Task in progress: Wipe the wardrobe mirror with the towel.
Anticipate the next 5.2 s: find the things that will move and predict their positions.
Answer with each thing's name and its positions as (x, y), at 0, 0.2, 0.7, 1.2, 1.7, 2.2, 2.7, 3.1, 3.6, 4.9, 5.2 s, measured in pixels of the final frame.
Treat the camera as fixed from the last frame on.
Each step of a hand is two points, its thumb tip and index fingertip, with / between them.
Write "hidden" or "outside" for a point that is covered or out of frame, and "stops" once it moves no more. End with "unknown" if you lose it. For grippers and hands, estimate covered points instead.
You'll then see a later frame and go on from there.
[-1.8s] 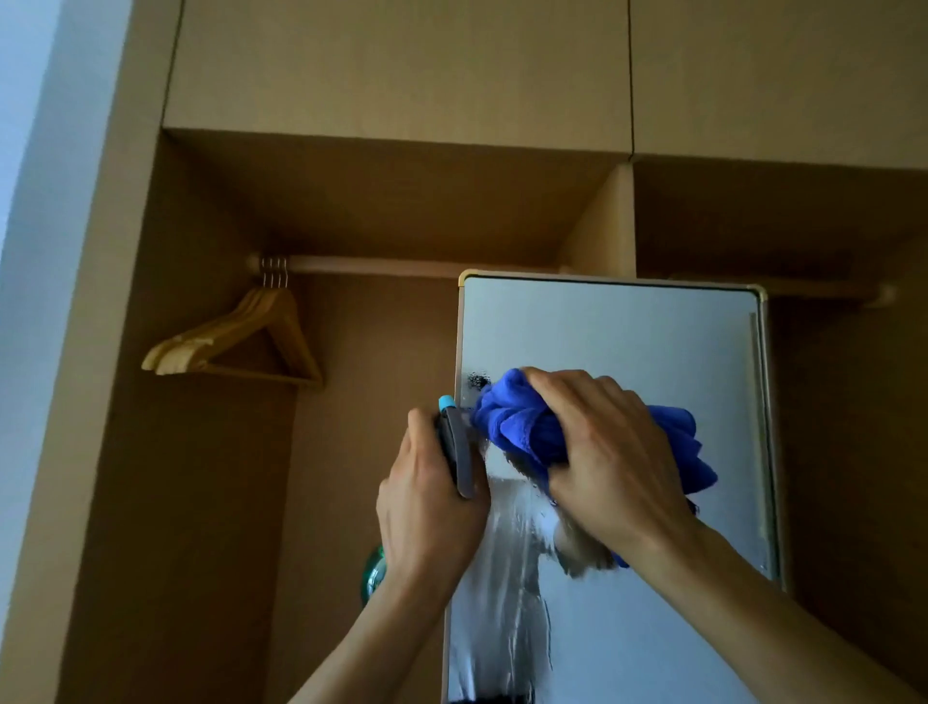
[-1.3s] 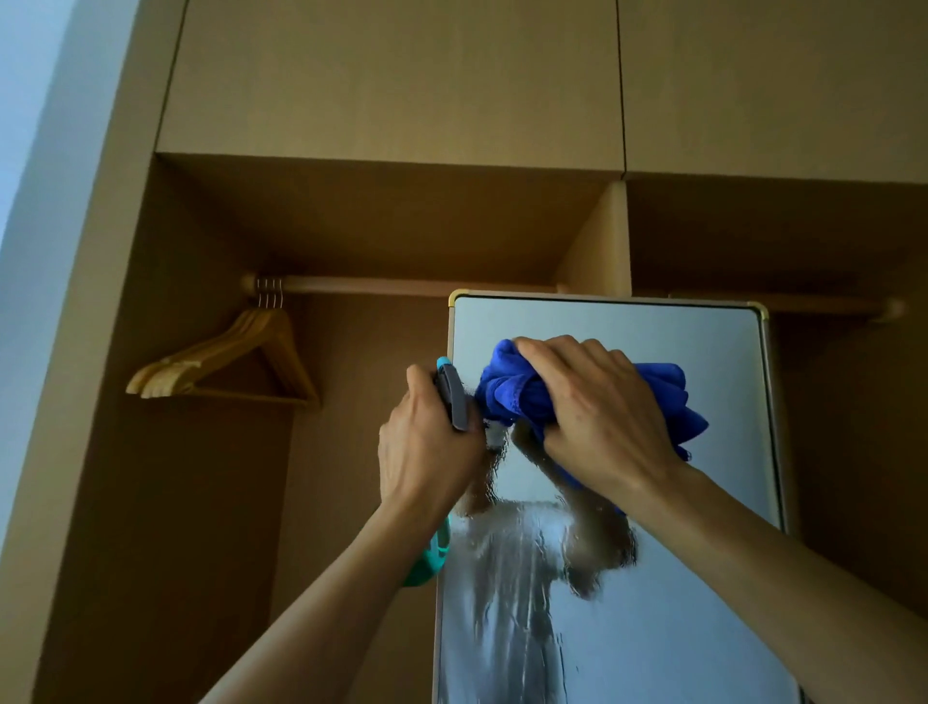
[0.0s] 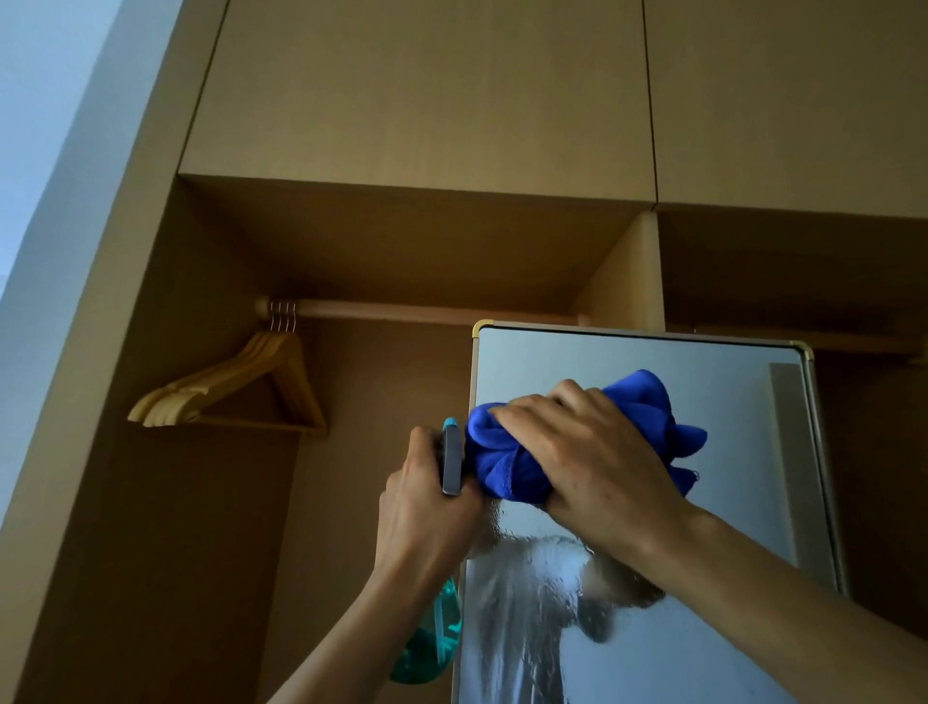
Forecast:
blue towel: (539, 450) (536, 393) (533, 382) (568, 344) (588, 420) (640, 349) (653, 433) (698, 355) (704, 441) (778, 373) (788, 444)
teal spray bottle: (435, 566) (434, 559) (438, 544) (460, 520) (478, 529) (495, 536) (500, 546) (495, 550) (504, 594) (489, 594) (490, 597)
left hand: (475, 467)/(461, 459) (479, 460)/(463, 454) (478, 448)/(463, 444) (491, 417)/(472, 407) (508, 429)/(484, 416) (519, 438)/(495, 424) (522, 444)/(497, 430) (514, 452)/(490, 433) (524, 488)/(497, 477) (509, 498)/(480, 478) (513, 501)/(480, 483)
right hand: (536, 470)/(503, 421) (546, 408)/(508, 351) (539, 398)/(503, 350) (575, 352)/(540, 301) (590, 439)/(558, 394) (638, 352)/(609, 297) (651, 453)/(624, 403) (700, 362)/(671, 304) (698, 456)/(672, 403) (784, 376)/(770, 318) (796, 457)/(775, 390)

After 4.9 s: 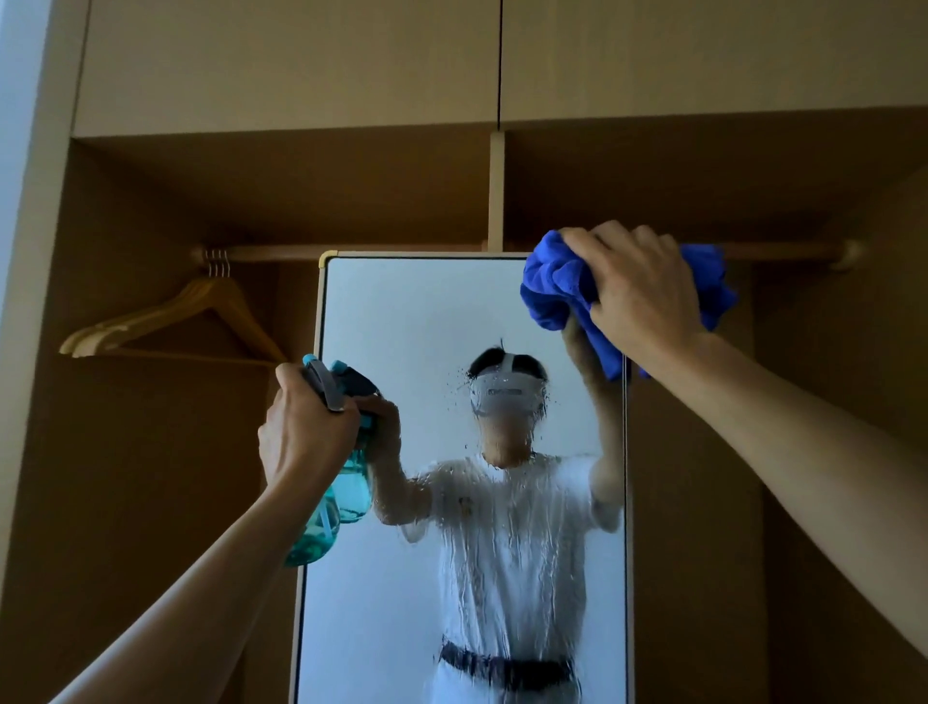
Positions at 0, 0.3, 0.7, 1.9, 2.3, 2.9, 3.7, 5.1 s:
blue towel: (587, 283) (586, 347) (602, 337) (478, 315) (346, 300) (419, 309) (607, 315) (359, 325)
teal spray bottle: (316, 472) (317, 474) (312, 478) (290, 463) (287, 466) (284, 472) (294, 471) (272, 506)
left hand: (342, 401)/(314, 385) (345, 404)/(314, 389) (343, 400)/(312, 389) (322, 380)/(300, 370) (320, 383)/(298, 375) (320, 383)/(296, 375) (331, 393)/(302, 380) (311, 423)/(292, 420)
right hand: (597, 286)/(575, 231) (596, 359)/(573, 299) (611, 307)/(620, 263) (478, 289)/(483, 242) (351, 289)/(352, 244) (432, 284)/(437, 240) (613, 292)/(637, 249) (363, 315)/(333, 285)

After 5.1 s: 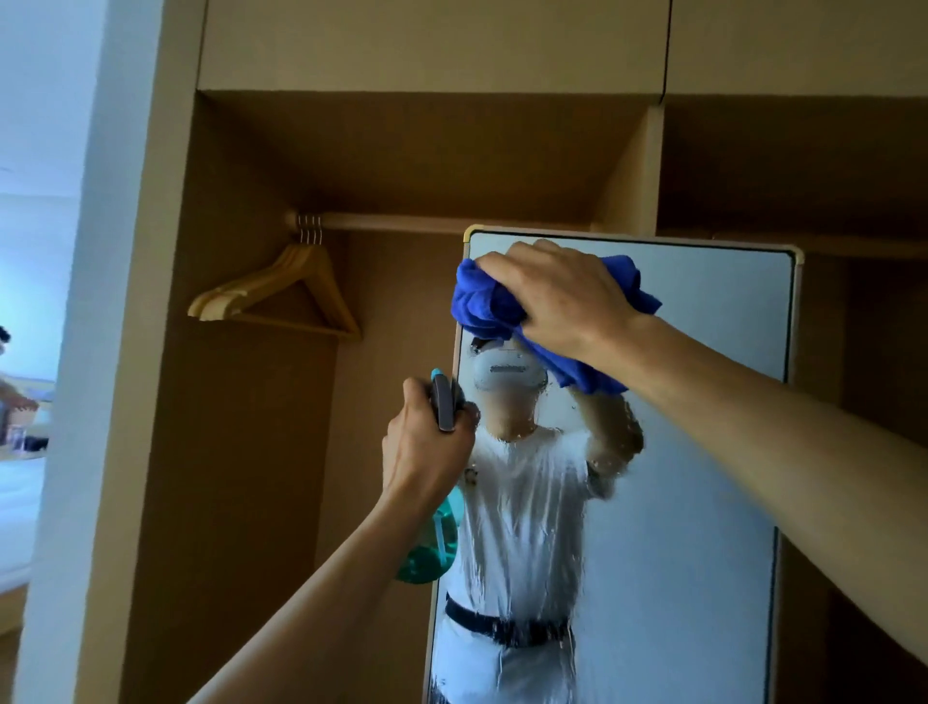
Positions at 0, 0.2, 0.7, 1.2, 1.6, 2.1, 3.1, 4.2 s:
blue towel: (515, 308) (515, 304) (508, 348) (515, 365) (583, 288) (584, 360) (670, 334) (734, 340)
teal spray bottle: (434, 486) (430, 492) (426, 497) (433, 499) (446, 498) (453, 503) (461, 511) (466, 514)
left hand: (469, 405)/(446, 401) (463, 408)/(443, 407) (467, 407)/(443, 410) (470, 409)/(445, 408) (476, 413)/(452, 404) (477, 424)/(455, 415) (485, 433)/(461, 416) (483, 444)/(460, 423)
right hand: (520, 297)/(492, 264) (523, 297)/(490, 271) (515, 352)/(485, 319) (516, 368)/(489, 339) (589, 284)/(558, 242) (586, 363)/(558, 333) (658, 341)/(638, 290) (731, 350)/(709, 302)

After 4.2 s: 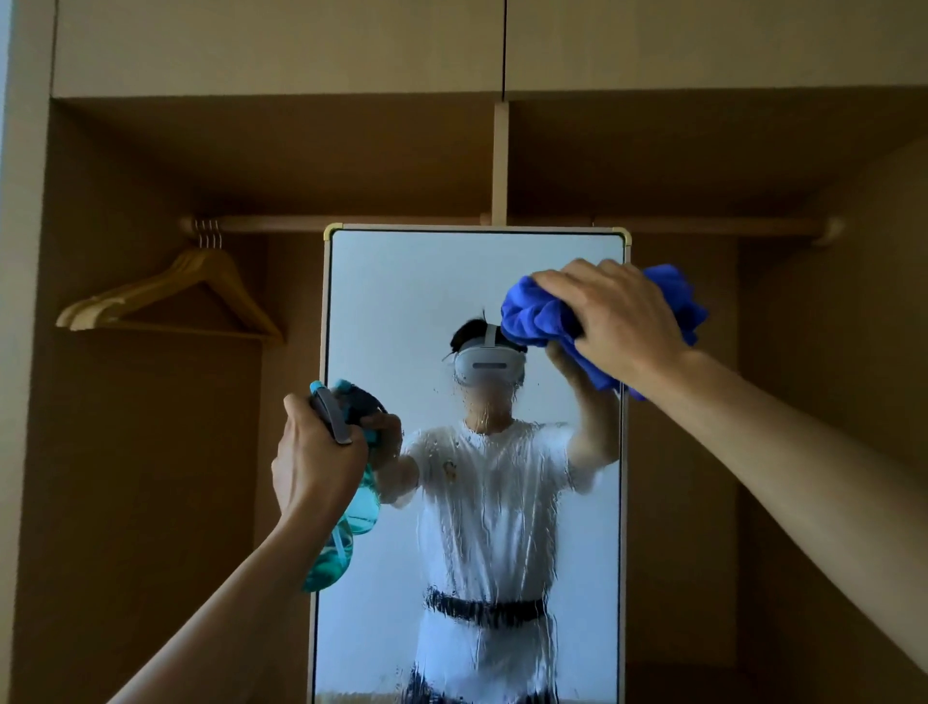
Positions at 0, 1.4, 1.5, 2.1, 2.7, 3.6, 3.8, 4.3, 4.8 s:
blue towel: (568, 316) (610, 362) (609, 361) (543, 353) (354, 348) (493, 340) (545, 345) (602, 355) (506, 351)
teal spray bottle: (328, 496) (320, 490) (316, 483) (309, 482) (296, 487) (306, 489) (308, 485) (315, 488) (302, 492)
left hand: (348, 430)/(321, 412) (340, 421)/(313, 405) (341, 415)/(315, 399) (332, 406)/(311, 397) (319, 408)/(303, 405) (329, 413)/(310, 402) (332, 411)/(310, 402) (338, 410)/(313, 400) (327, 416)/(308, 404)
right hand: (569, 326)/(543, 283) (631, 337)/(644, 302) (631, 336)/(648, 302) (558, 329)/(569, 288) (365, 340)/(371, 298) (509, 314)/(522, 283) (565, 318)/(577, 283) (625, 331)/(648, 295) (518, 324)/(531, 287)

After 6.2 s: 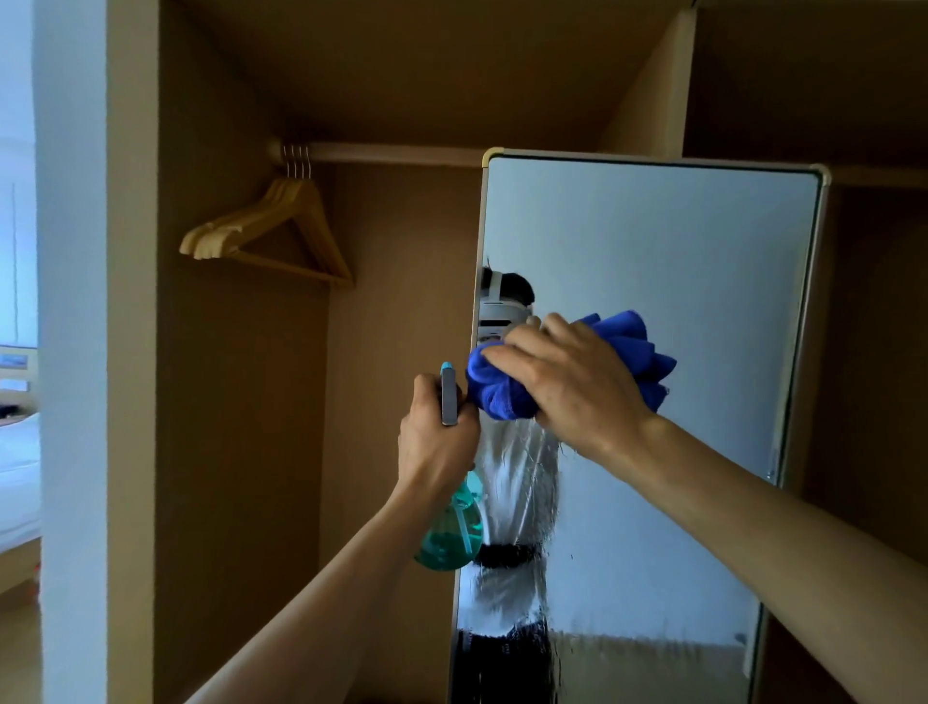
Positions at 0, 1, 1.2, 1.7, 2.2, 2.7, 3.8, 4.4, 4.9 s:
blue towel: (534, 380) (532, 401) (548, 350) (591, 377) (621, 311) (647, 390) (708, 394) (752, 350) (775, 360)
teal spray bottle: (450, 476) (449, 495) (452, 497) (471, 498) (482, 493) (487, 497) stops
left hand: (468, 406)/(458, 401) (472, 425)/(462, 416) (481, 419)/(465, 415) (482, 424)/(466, 416) (489, 424)/(473, 410) (493, 434)/(472, 414) (497, 441)/(475, 418) stops
right hand: (540, 379)/(501, 357) (538, 389)/(504, 368) (559, 341)/(531, 309) (597, 373)/(568, 346) (632, 332)/(606, 287) (654, 390)/(621, 361) (708, 392)/(676, 361) (738, 366)/(717, 325) (764, 363)/(742, 321)

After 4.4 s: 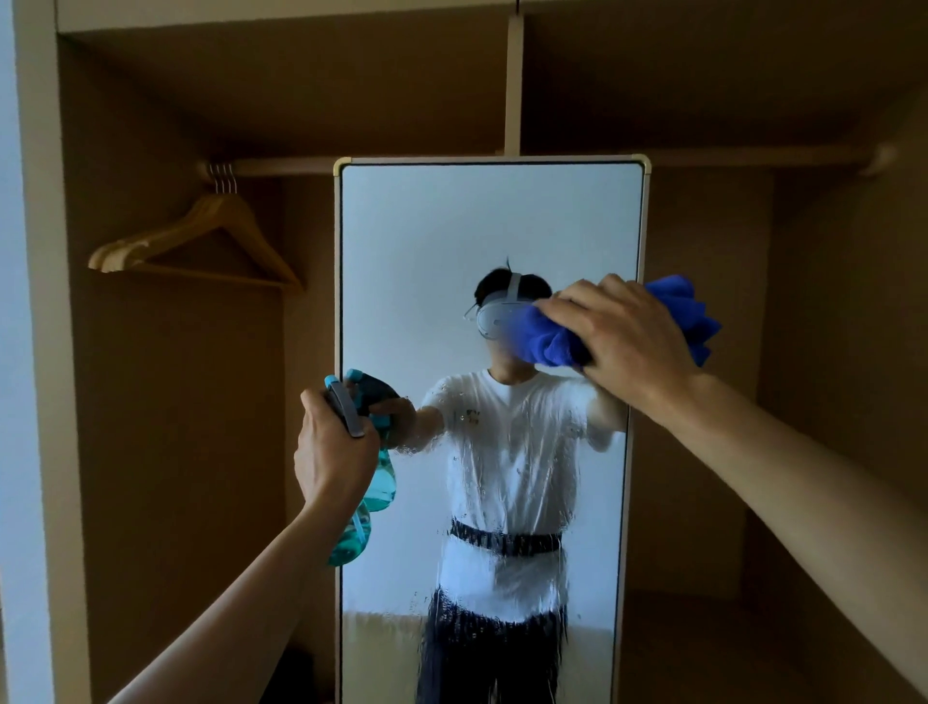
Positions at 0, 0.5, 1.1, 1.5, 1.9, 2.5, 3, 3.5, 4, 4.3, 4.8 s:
blue towel: (580, 331) (602, 340) (608, 393) (613, 352) (602, 356) (482, 353) (342, 361) (418, 354) (526, 351) (601, 358) (599, 358)
teal spray bottle: (345, 479) (344, 479) (342, 482) (334, 475) (332, 460) (325, 462) (306, 464) (313, 467) (321, 472) stops
left hand: (357, 425)/(336, 407) (356, 425)/(336, 406) (354, 426)/(335, 409) (346, 415)/(325, 398) (345, 395)/(327, 383) (340, 399)/(325, 392) (326, 398)/(324, 393) (335, 399)/(326, 395) (337, 402)/(325, 393) (342, 408)/(325, 394) (345, 407)/(328, 395)
right hand: (572, 347)/(546, 309) (596, 343)/(567, 304) (618, 396)/(595, 352) (641, 326)/(649, 293) (629, 337)/(644, 298) (496, 337)/(502, 293) (358, 338)/(363, 309) (436, 331)/(439, 304) (548, 320)/(558, 292) (628, 332)/(638, 307) (624, 326)/(644, 300)

